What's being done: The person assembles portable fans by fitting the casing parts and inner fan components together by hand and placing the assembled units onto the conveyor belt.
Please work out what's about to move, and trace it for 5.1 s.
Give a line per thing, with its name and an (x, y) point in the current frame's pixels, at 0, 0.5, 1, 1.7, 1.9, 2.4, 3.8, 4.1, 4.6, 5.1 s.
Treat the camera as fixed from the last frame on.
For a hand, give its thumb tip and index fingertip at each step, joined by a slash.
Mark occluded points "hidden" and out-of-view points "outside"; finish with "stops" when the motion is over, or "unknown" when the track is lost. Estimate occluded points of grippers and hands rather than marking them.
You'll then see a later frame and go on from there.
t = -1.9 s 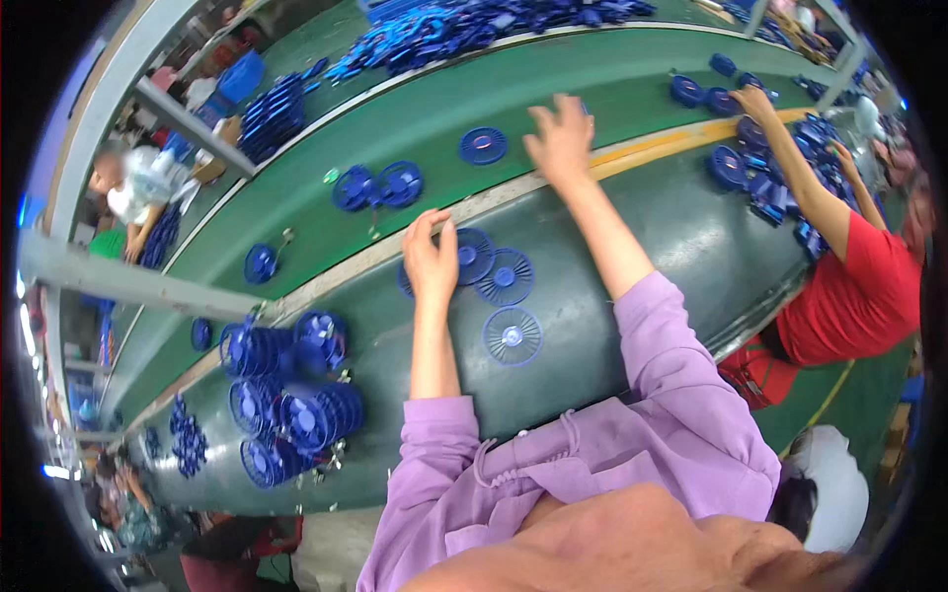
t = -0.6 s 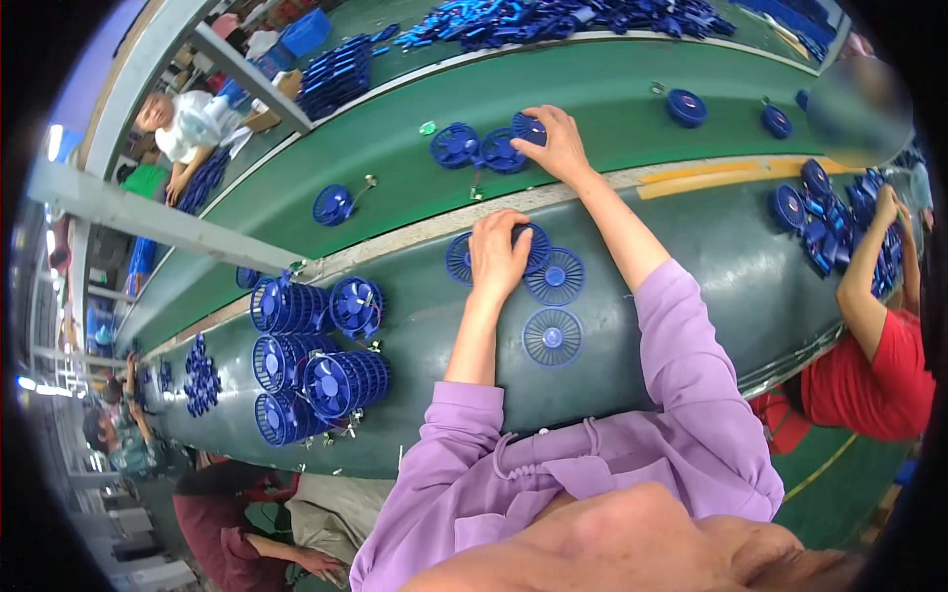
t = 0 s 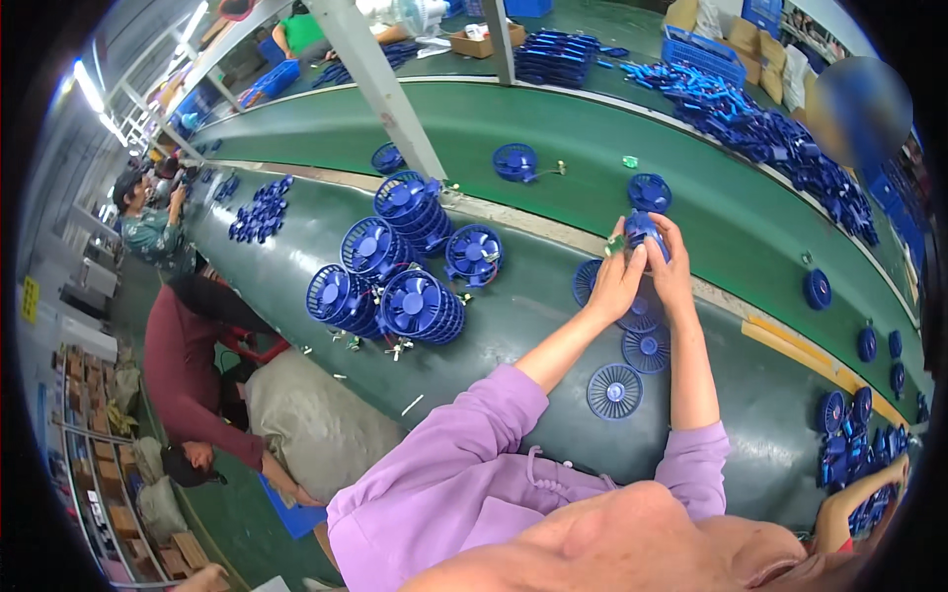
blue round fan grille: (652, 237) (631, 239) (641, 247) (661, 250) (690, 232) (809, 291) stops
blue fan housing with blades: (640, 234) (624, 240) (634, 248) (655, 251) (686, 232) (808, 292) stops
blue fan housing with blades: (649, 192) (649, 192) (649, 192) (649, 192) (649, 192) (709, 219) (684, 266) (680, 264) stops
blue round fan grille: hidden hidden hidden hidden hidden hidden (749, 160) (749, 160) (749, 160) (707, 170)
left hand: (639, 249)/(621, 220) (618, 230)/(622, 214) (627, 236)/(624, 217) (643, 251)/(639, 225) (682, 236)/(677, 216) (690, 208)/(682, 203) (664, 245)/(667, 240) stops
right hand: (644, 240)/(651, 216) (628, 261)/(634, 215) (642, 271)/(646, 225) (653, 261)/(643, 225) (687, 237)/(670, 217) (705, 247)/(712, 236) (728, 256)/(731, 251) (724, 214)/(733, 204) (727, 182)/(736, 182) (706, 185)/(711, 185)

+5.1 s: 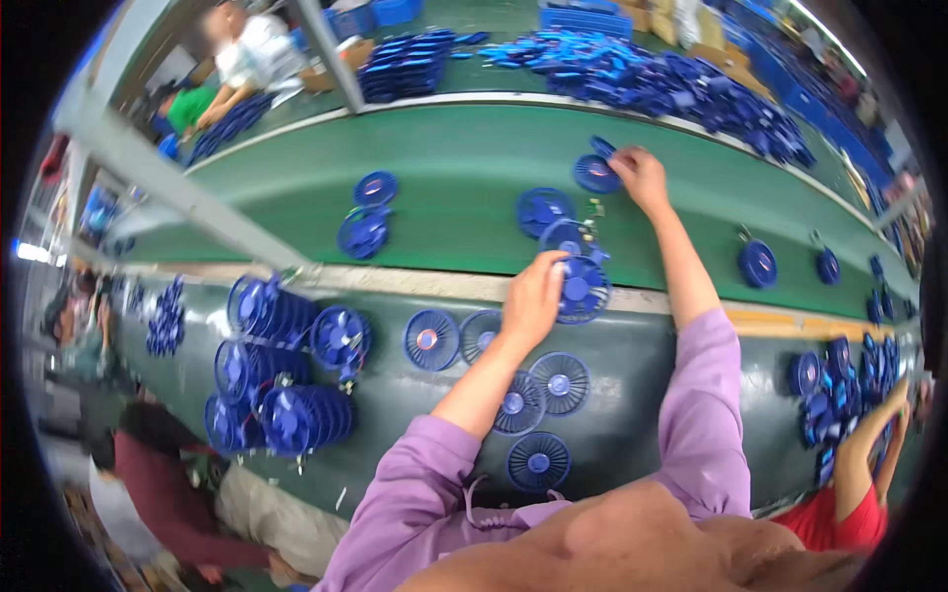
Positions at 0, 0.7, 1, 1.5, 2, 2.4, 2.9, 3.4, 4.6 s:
blue fan housing with blades: (579, 289) (592, 289) (593, 294) (463, 360) (457, 428) (446, 449) stops
blue fan housing with blades: (363, 232) (363, 232) (363, 232) (363, 232) (363, 232) (363, 232) (485, 243) (491, 248) (424, 339)
blue round fan grille: (564, 243) (564, 243) (564, 243) (564, 243) (564, 243) (564, 243) (564, 243) (564, 243) (631, 327)
blue round fan grille: (376, 188) (376, 188) (376, 188) (376, 188) (376, 188) (435, 193) (482, 199) (627, 234) (663, 362)
blue round fan grille: (597, 175) (608, 180) (618, 214) (523, 332) (523, 376) stops
blue round fan grille: (606, 149) (621, 166) (625, 197) (521, 314) (475, 378) stops
left hand: (560, 267)/(563, 254) (581, 261)/(583, 251) (583, 258)/(587, 244) (438, 328)/(452, 314) (461, 390)/(458, 377) (441, 376)/(440, 365) (492, 247)/(457, 202) (512, 265)/(488, 211) (474, 344)/(451, 298)
right hand: (611, 163)/(618, 161) (616, 186)/(633, 168) (628, 208)/(642, 188) (541, 326)/(555, 293) (484, 201)/(497, 184) (435, 195)/(447, 165) (471, 205)/(493, 169) (608, 204)/(629, 204) (636, 333)/(643, 305)

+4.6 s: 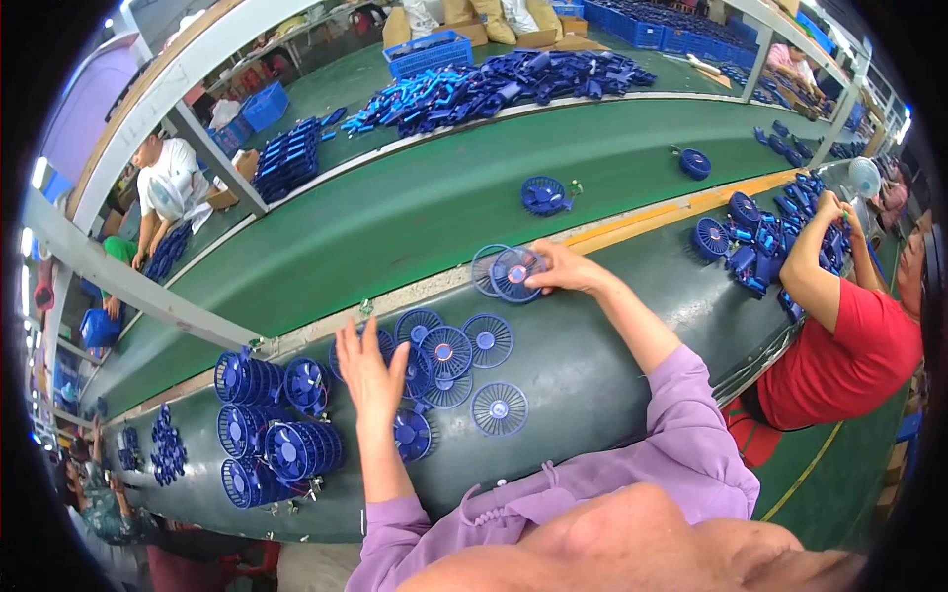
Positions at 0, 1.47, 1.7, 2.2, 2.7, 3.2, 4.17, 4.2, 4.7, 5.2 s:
blue fan housing with blades: (544, 195) (497, 219) (381, 311) (365, 332) (365, 333) (370, 331) (561, 228) stops
blue fan housing with blades: (360, 355) (346, 362) (346, 362) (346, 362) (346, 362) (346, 362) (362, 356) (362, 352) (359, 309) (390, 322)
blue round fan grille: (496, 271) (497, 276) (497, 276) (497, 276) (497, 276) (497, 276) (492, 279) (492, 282) (445, 252) (393, 315)
blue round fan grille: (517, 274) (495, 216) (366, 322) (360, 339) (365, 337) (375, 331) (562, 225) stops
left hand: (402, 349)/(369, 322) (421, 307)/(407, 287) (355, 301)/(394, 278) (340, 318)/(353, 302) (377, 325)/(365, 313) (352, 322)/(363, 301) (350, 337)/(345, 318) (353, 335)/(348, 319) (333, 309)/(336, 300) (355, 314)/(374, 295)
right hand: (526, 283)/(524, 261) (495, 228)/(504, 198) (398, 342)/(386, 285) (390, 352)/(374, 288) (390, 318)/(369, 298) (382, 355)/(377, 290) (500, 285)/(489, 244) (500, 296)/(487, 253) (461, 234)/(439, 219) (392, 314)/(381, 266)

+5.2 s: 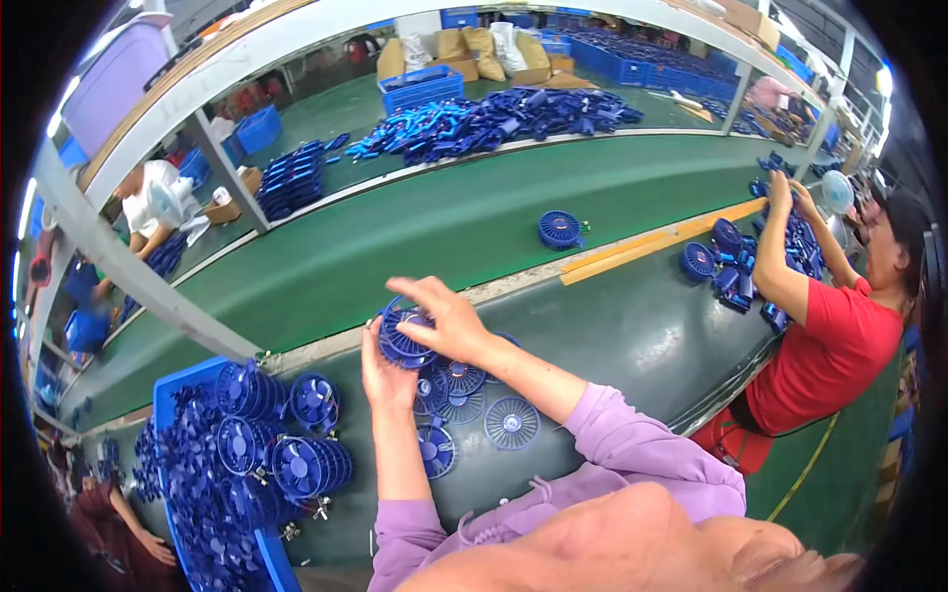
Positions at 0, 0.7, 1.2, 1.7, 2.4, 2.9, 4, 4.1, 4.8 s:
blue fan housing with blades: (431, 451) (431, 451) (431, 451) (431, 451) (431, 451) (423, 455) (364, 406) (365, 413) (352, 426)
blue fan housing with blades: (403, 337) (345, 368) (331, 406) (333, 405) (306, 430) (360, 450) stops
blue round fan grille: (409, 329) (343, 368) (328, 407) (332, 400) (310, 423) (364, 442) stops
left hand: (365, 330)/(385, 312) (373, 339)/(365, 329) (379, 325)/(372, 315) (405, 325)/(371, 319) (389, 320)/(362, 314) (426, 419)/(412, 408) (351, 380)/(358, 353) (352, 386)/(359, 359) (348, 397)/(361, 364)
right hand: (404, 330)/(397, 282) (392, 353)/(382, 315) (410, 366)/(383, 302) (435, 286)/(406, 308) (411, 311)/(394, 291) (452, 324)/(437, 289) (434, 380)/(420, 342) (432, 382)/(414, 340) (430, 352)/(428, 346)

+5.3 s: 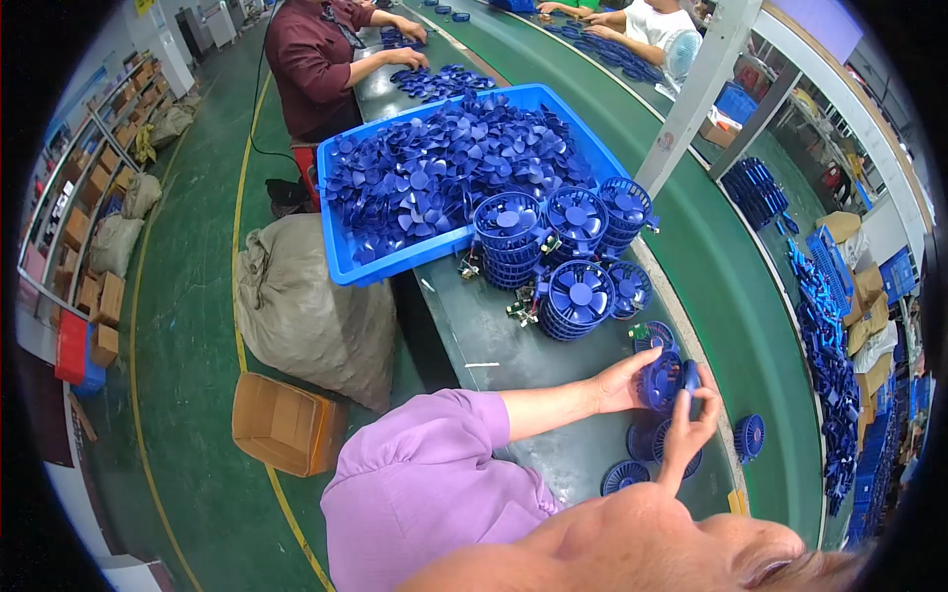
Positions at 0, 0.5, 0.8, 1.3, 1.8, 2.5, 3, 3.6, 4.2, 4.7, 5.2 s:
blue fan housing with blades: (662, 380) (653, 378) (653, 370) (689, 371) (744, 403) stops
blue fan housing with blades: (628, 287) (628, 287) (628, 287) (628, 287) (628, 287) (665, 323) (658, 348) (662, 350) (656, 356) (654, 349) (671, 348)
blue round fan grille: (689, 385) (662, 383) (658, 376) (693, 372) (746, 403) stops
blue round fan grille: (655, 339) (655, 339) (655, 339) (655, 339) (655, 339) hidden hidden hidden (666, 361) (661, 350) (679, 352)
left hand: (655, 347)/(677, 362) (646, 354)/(663, 353) (638, 349)/(656, 351) (660, 368)/(663, 354) (649, 366)/(654, 356) (666, 373)/(651, 305) (667, 384)/(658, 310) (636, 315)/(671, 326) (641, 326)/(665, 337) (648, 354)/(655, 333) (655, 357)/(655, 321)
right hand: (684, 393)/(692, 396) (636, 394)/(669, 368) (619, 389)/(669, 359) (671, 377)/(696, 353) (662, 330)/(665, 303) (668, 341)/(678, 335) (669, 352)/(676, 349) (671, 356)/(687, 333) (632, 391)/(673, 341) (662, 375)/(670, 343) (670, 345)/(674, 330)

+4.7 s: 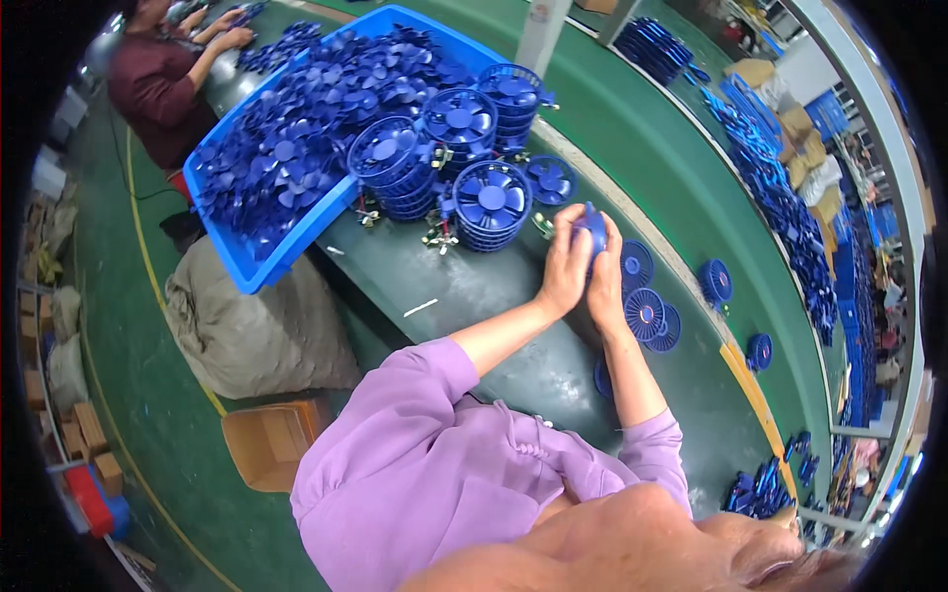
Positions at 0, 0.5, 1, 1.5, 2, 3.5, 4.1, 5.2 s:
blue fan housing with blades: (587, 232) (607, 224) (770, 251) stops
blue fan housing with blades: (550, 181) (550, 181) (550, 181) (572, 212) (572, 236) (569, 212) (702, 248) (718, 250)
blue round fan grille: (595, 232) (613, 226) (772, 249) stops
blue round fan grille: (633, 265) (633, 265) (633, 265) (633, 265) (648, 242) (581, 219) (707, 249) (722, 247)
left hand: (584, 233)/(583, 209) (593, 234)/(579, 197) (571, 231)/(577, 198) (570, 231)/(576, 202) (550, 223)/(551, 205) (563, 218)/(556, 195) (647, 274)/(679, 296) (722, 547)/(751, 526)
right hand: (606, 251)/(602, 214) (603, 216)/(602, 199) (671, 266)/(681, 258) (645, 271)/(661, 252) (637, 246)/(647, 229) (567, 222)/(570, 201) (686, 254)/(719, 252) (695, 271)/(712, 266)

